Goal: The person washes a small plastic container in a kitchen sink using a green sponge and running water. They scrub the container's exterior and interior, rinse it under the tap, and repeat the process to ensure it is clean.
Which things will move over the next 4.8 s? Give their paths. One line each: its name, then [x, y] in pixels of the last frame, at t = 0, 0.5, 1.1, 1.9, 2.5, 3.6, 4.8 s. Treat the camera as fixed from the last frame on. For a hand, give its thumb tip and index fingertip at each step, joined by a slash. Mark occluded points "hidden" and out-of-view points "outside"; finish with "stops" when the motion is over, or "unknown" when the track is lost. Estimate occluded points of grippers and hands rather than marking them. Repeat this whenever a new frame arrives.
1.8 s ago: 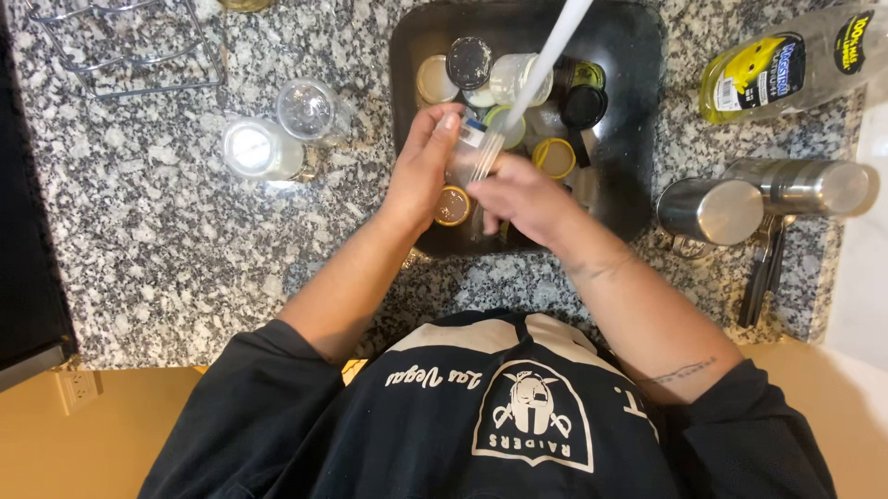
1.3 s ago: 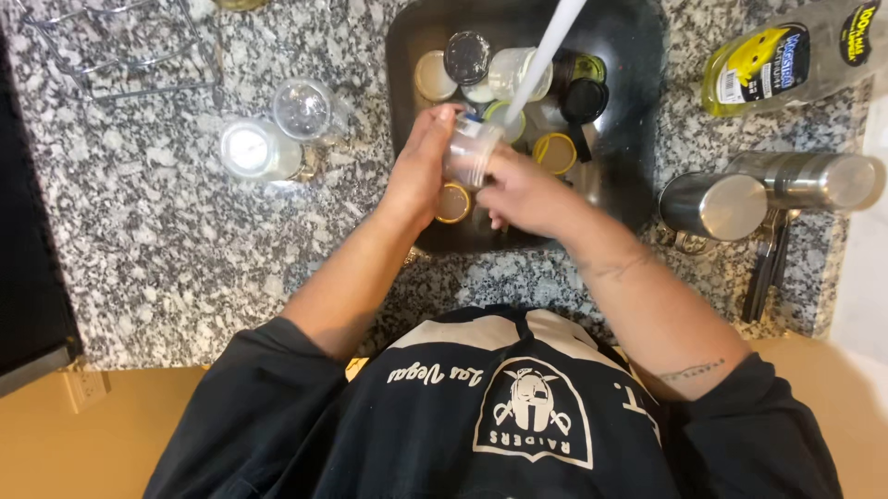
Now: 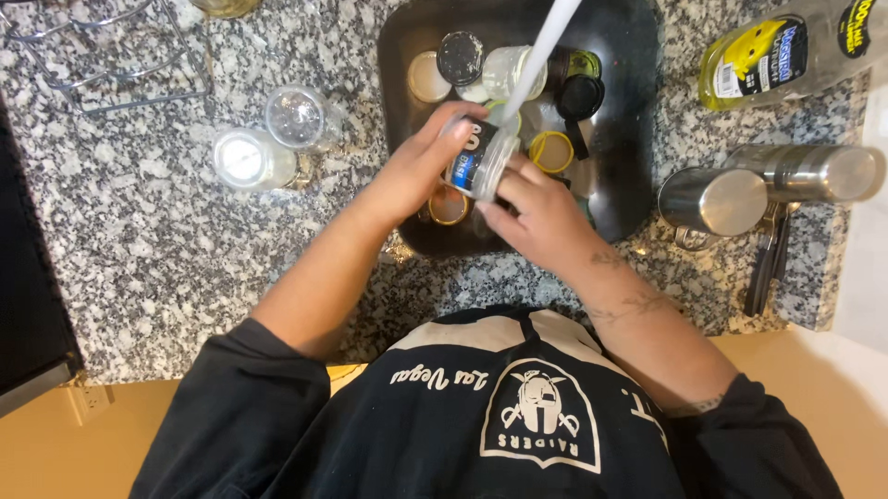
small clear plastic container with label: [479, 158] [488, 134] [481, 122] [480, 106] [476, 138] [494, 172] [466, 143]
left hand: [468, 126]/[485, 110] [476, 137]/[476, 87] [462, 98]/[482, 89] [466, 112]/[465, 71] [472, 126]/[454, 100] [498, 179]/[471, 136] [461, 115]/[437, 115]
right hand: [477, 198]/[477, 184] [490, 177]/[503, 164] [499, 161]/[489, 132] [484, 139]/[480, 116] [495, 120]/[507, 130] [534, 127]/[511, 121] [495, 132]/[482, 144]

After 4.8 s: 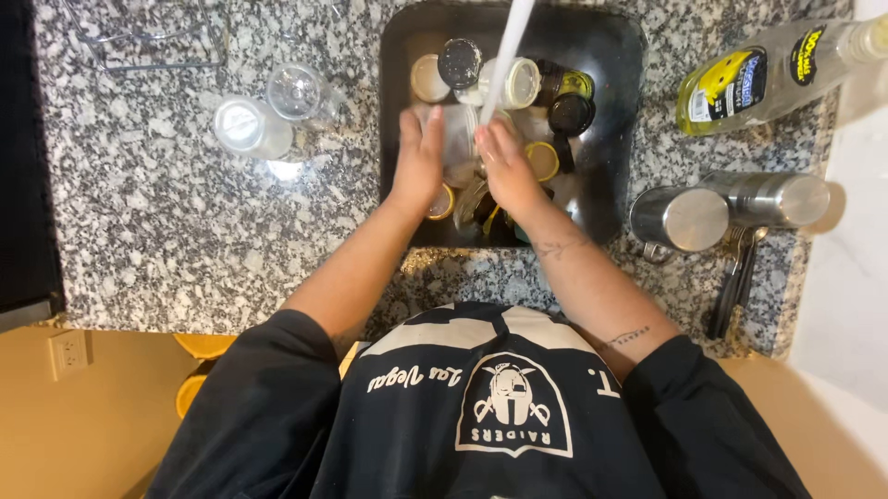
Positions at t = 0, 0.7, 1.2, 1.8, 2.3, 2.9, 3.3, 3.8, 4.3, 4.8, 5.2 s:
small clear plastic container with label: [454, 136] [470, 155] [465, 149] [460, 140] [463, 112] [456, 90] [458, 112] [463, 134] [470, 132] [480, 116] [470, 115]
steel wool scourer: hidden hidden hidden hidden hidden [494, 86] [488, 117] [494, 135] hidden hidden hidden
left hand: [448, 106]/[431, 108] [475, 156]/[450, 133] [461, 130]/[444, 132] [458, 122]/[441, 124] [436, 89]/[447, 96] [451, 79]/[445, 69] [436, 93]/[436, 93] [436, 93]/[472, 131] [481, 145]/[458, 106] [482, 122]/[462, 97] [472, 120]/[451, 101]
right hand: [482, 128]/[470, 140] [499, 131]/[498, 140] [506, 9]/outside outside outside [490, 96]/[492, 107] [481, 122]/[483, 122] [476, 147]/[488, 124] [504, 106]/[493, 113] [507, 89]/[502, 107] [486, 88]/[484, 107]

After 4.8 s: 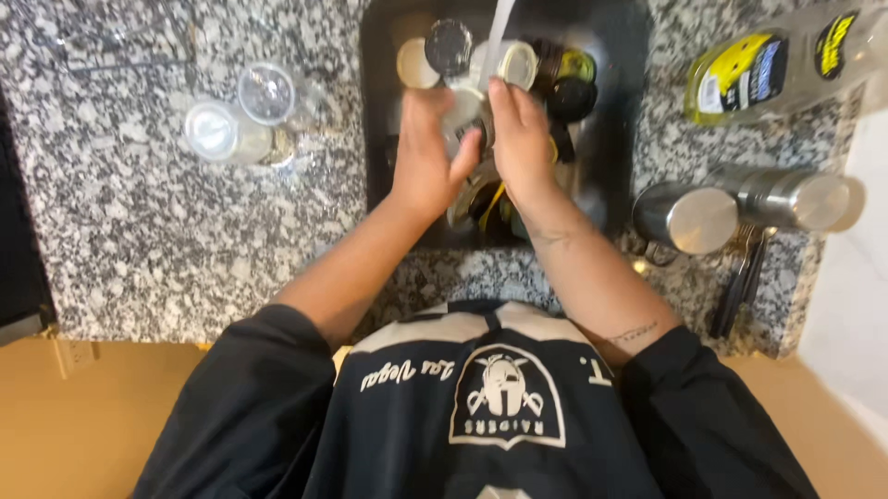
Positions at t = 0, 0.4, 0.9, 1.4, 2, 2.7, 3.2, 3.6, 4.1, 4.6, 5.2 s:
small clear plastic container with label: [465, 122] [454, 121] [448, 158] [449, 136] [458, 146] [463, 136] [454, 154] [458, 142] [463, 161] [459, 164] [487, 88]
steel wool scourer: hidden hidden hidden hidden [494, 145] [485, 160] [479, 170] [482, 169] [490, 170] [498, 171] [550, 176]
left hand: [467, 129]/[445, 103] [456, 127]/[433, 106] [426, 122]/[431, 131] [444, 123]/[427, 110] [468, 159]/[445, 116] [444, 130]/[445, 127] [422, 120]/[435, 126] [432, 106]/[432, 102] [480, 174]/[457, 136] [437, 119]/[467, 144] [458, 53]/[514, 63]
right hand: [492, 92]/[489, 109] [470, 91]/[469, 110] [464, 134]/[465, 137] [480, 114]/[471, 119] [492, 143]/[489, 146] [482, 124]/[474, 132] [464, 156]/[472, 164] [458, 157]/[478, 160] [492, 112]/[483, 140] [483, 186]/[496, 151] [564, 190]/[550, 185]

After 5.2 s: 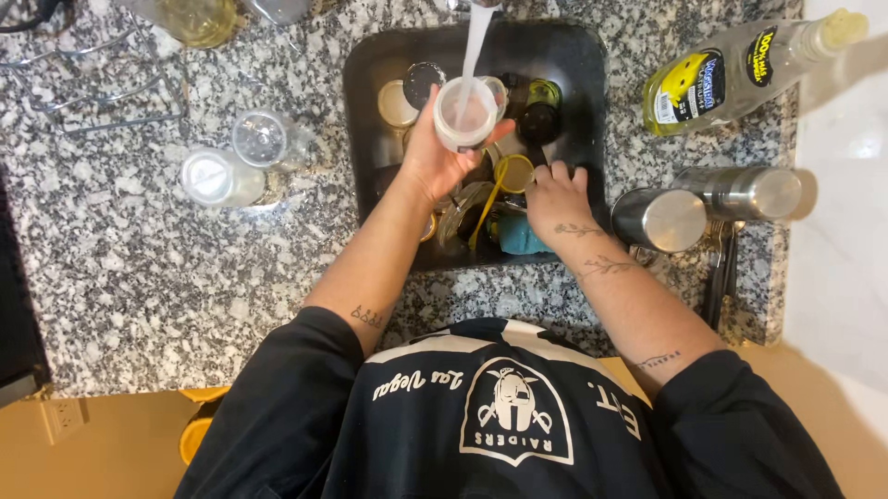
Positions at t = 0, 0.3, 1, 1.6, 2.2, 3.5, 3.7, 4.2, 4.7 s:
small clear plastic container with label: [465, 115] [473, 111] [413, 130] [418, 148] [440, 155] [461, 149] [462, 144] [455, 129] [464, 130]
green sponge: [522, 236] [522, 236] [510, 256] [450, 190] [401, 206] [469, 164] [469, 160] [429, 136] [536, 105]
steel wool scourer: [532, 191] [553, 192] [553, 192] hidden hidden hidden hidden hidden hidden
left hand: [436, 85]/[488, 91] [440, 72]/[491, 65] [435, 142]/[398, 90] [413, 150]/[395, 110] [409, 119]/[428, 119] [448, 162]/[446, 113] [447, 150]/[449, 104] [421, 102]/[447, 121] [436, 114]/[483, 124]
right hand: [546, 204]/[532, 200] [528, 247]/[535, 224] [536, 233]/[528, 220] [458, 138]/[455, 123] [444, 189]/[452, 150] [531, 119]/[488, 124] [516, 137]/[492, 137] [489, 134]/[479, 123] [609, 99]/[605, 90]

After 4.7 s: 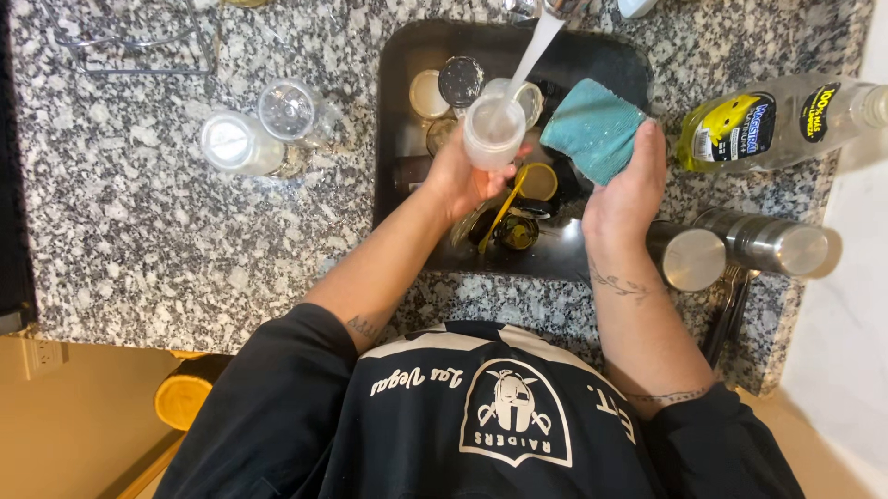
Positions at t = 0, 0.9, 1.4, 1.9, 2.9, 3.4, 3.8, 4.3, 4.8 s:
small clear plastic container with label: [494, 132] [475, 139] [483, 164] [465, 174] [481, 186] [481, 190] [480, 185] [484, 177] [492, 188]
green sponge: [592, 130] [578, 163] [520, 165] [480, 188] [477, 197] [476, 199] [481, 195] [497, 181] [518, 206]
left hand: [468, 111]/[514, 128] [486, 168]/[450, 120] [479, 171]/[467, 141] [446, 133]/[482, 172] [464, 141]/[473, 153] [466, 141]/[471, 150] [465, 169]/[474, 160] [475, 191]/[481, 138] [470, 160]/[489, 151]
right hand: [649, 124]/[645, 114] [617, 151]/[607, 157] [522, 164]/[522, 138] [486, 186]/[493, 149] [491, 219]/[468, 178] [494, 219]/[469, 176] [483, 217]/[468, 189] [488, 214]/[476, 176] [503, 223]/[502, 200]

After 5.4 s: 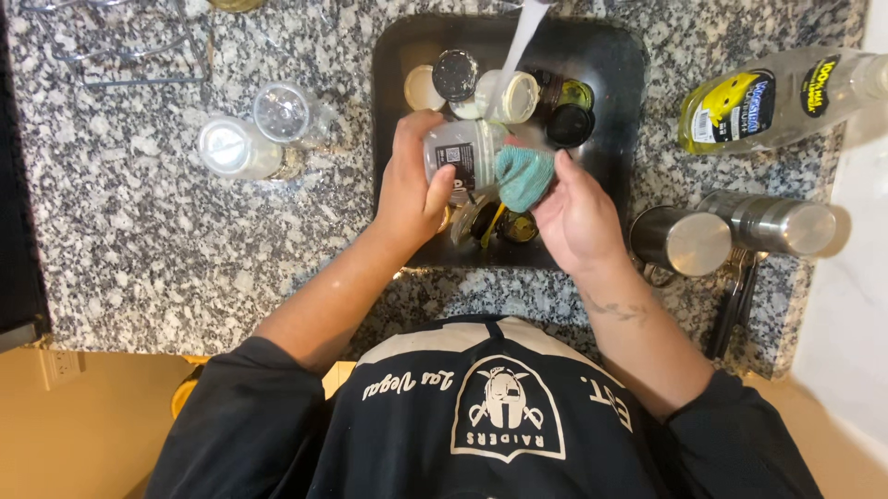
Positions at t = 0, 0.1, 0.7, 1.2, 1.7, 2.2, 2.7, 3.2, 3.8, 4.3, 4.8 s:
small clear plastic container with label: [462, 155] [468, 153] [485, 161] [479, 152] [470, 163] [457, 161] [475, 139] [499, 120] [479, 97] [479, 118] [474, 127]
green sponge: [523, 176] [522, 171] [525, 163] [512, 176] [499, 181] [474, 185] [501, 165] [541, 133] [533, 186] [531, 195] [531, 195]
knife with dark handle: hidden hidden hidden hidden hidden hidden [641, 342] [641, 342] [641, 342] [627, 311] [553, 224]
left hand: [447, 169]/[439, 120] [453, 178]/[441, 124] [477, 177]/[473, 131] [475, 158]/[470, 118] [463, 165]/[468, 133] [447, 132]/[450, 127] [470, 118]/[469, 110] [501, 142]/[486, 88] [441, 73]/[492, 95] [461, 100]/[488, 109] [453, 111]/[473, 103]
right hand: [567, 146]/[518, 153] [556, 156]/[504, 154] [512, 146]/[506, 140] [512, 194]/[507, 137] [490, 156]/[492, 165] [458, 190]/[473, 196] [486, 157]/[491, 173] [565, 98]/[546, 104] [537, 195]/[553, 161] [616, 313]/[633, 288] [544, 243]/[542, 244]

